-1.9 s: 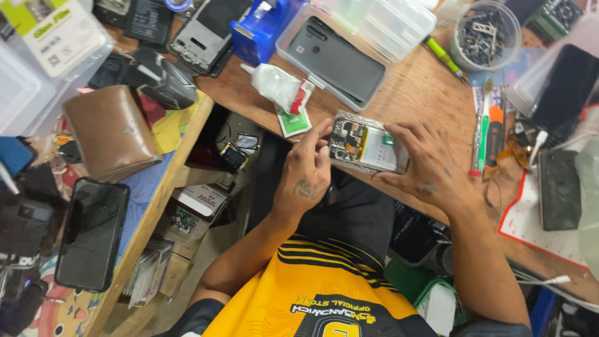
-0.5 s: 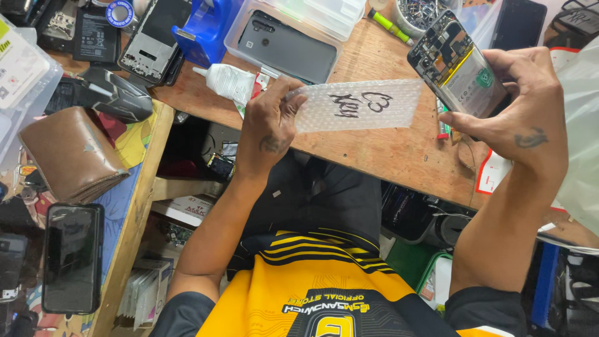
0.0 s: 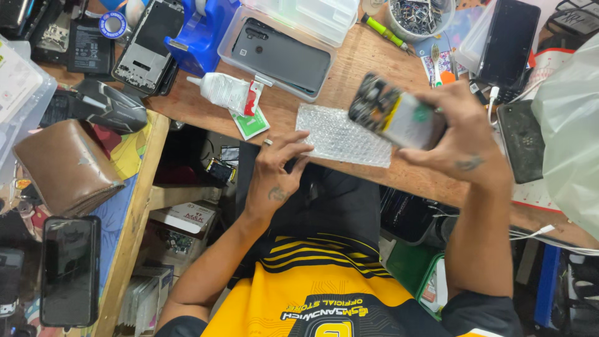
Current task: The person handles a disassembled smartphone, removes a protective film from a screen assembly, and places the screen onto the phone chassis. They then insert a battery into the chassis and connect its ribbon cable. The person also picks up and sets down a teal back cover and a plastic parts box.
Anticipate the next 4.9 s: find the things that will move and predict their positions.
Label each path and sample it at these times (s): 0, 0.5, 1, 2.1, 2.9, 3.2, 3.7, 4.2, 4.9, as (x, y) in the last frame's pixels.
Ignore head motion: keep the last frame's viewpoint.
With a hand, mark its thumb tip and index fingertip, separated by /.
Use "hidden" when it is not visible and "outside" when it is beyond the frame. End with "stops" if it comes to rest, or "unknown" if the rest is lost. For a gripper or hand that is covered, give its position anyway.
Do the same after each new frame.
opened smartphone with exposed battery: (397, 113) (340, 137) (331, 134) (333, 134) (344, 136) (347, 132) (347, 132) (344, 132) (326, 130)
left hand: (307, 160)/(309, 147) (319, 166)/(297, 114) (314, 159)/(293, 110) (311, 154)/(293, 109) (321, 125)/(305, 101) (325, 122)/(309, 98) (323, 119)/(304, 95) (310, 124)/(295, 96) (286, 129)/(266, 108)
right hand: (400, 152)/(416, 95) (358, 166)/(357, 115) (349, 164)/(344, 110) (343, 166)/(354, 108) (367, 144)/(395, 116) (369, 146)/(403, 112) (374, 144)/(413, 113) (362, 146)/(395, 110) (342, 146)/(364, 108)

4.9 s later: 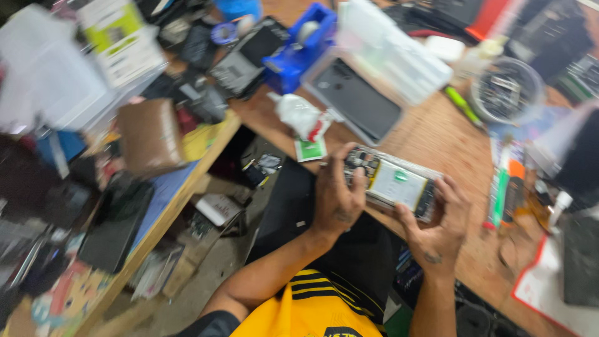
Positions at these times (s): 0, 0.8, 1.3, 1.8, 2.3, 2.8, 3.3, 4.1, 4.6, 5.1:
opened smartphone with exposed battery: (390, 183) (385, 174) (385, 177) (392, 171) (392, 175) (393, 169) stops
dark gray-teal phone back cover: (356, 99) (356, 99) (356, 99) (356, 99) (356, 99) (370, 91) (370, 90) (376, 72) (392, 55) (374, 78)
left hand: (359, 169)/(350, 145) (353, 173)/(347, 147) (347, 176)/(347, 160) (350, 175)/(350, 167) (352, 180)/(351, 172) (350, 173)/(349, 166) stops
right hand: (401, 205)/(437, 181) (382, 183)/(399, 169) (380, 186)/(395, 175) (399, 184)/(410, 179) (397, 180)/(412, 169) (388, 128)/(396, 107) (385, 121)/(392, 104) (403, 89)/(410, 91) (420, 81)/(427, 89) (387, 103)/(394, 108)

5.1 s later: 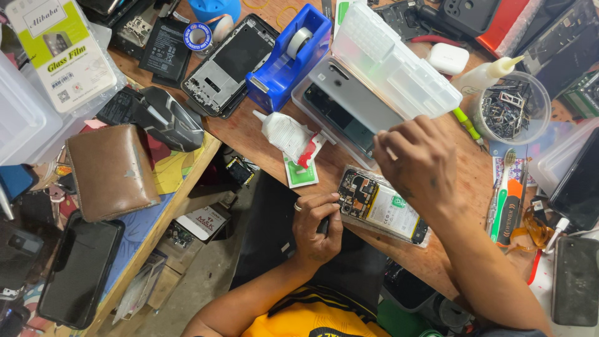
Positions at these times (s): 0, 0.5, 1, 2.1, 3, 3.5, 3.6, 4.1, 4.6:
opened smartphone with exposed battery: (383, 205) (383, 205) (383, 205) (378, 212) (380, 210) (406, 201) (407, 200) (421, 208) (378, 210)
clear bubble wrap sleeve: (385, 207) (385, 207) (385, 207) (385, 207) (385, 207) (385, 207) (385, 207) (391, 225) (376, 220)
dark gray-teal phone back cover: (356, 98) (346, 109) (352, 121) stops
left hand: (337, 209)/(336, 206) (337, 209)/(335, 207) (326, 209)/(328, 199) (330, 216)/(341, 195) (329, 215)/(339, 194) (339, 226)/(345, 209) (361, 240)/(367, 225) (361, 240)/(369, 234) (334, 218)/(337, 197)
right hand: (375, 138)/(383, 143) (361, 155)/(370, 146) (402, 163)/(403, 155) (385, 250)/(400, 199) (389, 247)/(403, 198) (407, 240)/(427, 193) (406, 238)/(427, 193) (423, 252)/(437, 201) (389, 244)/(402, 198)

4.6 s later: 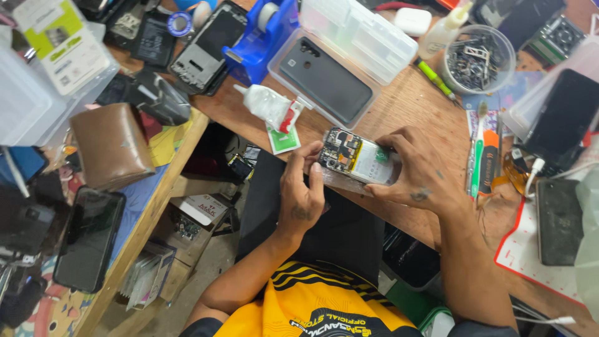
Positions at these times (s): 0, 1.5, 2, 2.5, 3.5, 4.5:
opened smartphone with exposed battery: (360, 159) (365, 158) (353, 158) (371, 155) (354, 157) (351, 148)
clear plastic box with hinged lid: (340, 60) (340, 60) (340, 60) (340, 60) (340, 60) (329, 73)
left hand: (316, 164)/(318, 144) (352, 183)/(317, 129) (348, 173)/(312, 123) (352, 172)/(324, 126) (339, 170)/(319, 133) (330, 159)/(318, 130)
right hand: (372, 189)/(380, 144) (388, 188)/(413, 132) (390, 187)/(410, 129) (386, 185)/(408, 136) (366, 153)/(380, 139) (350, 116)/(357, 102)

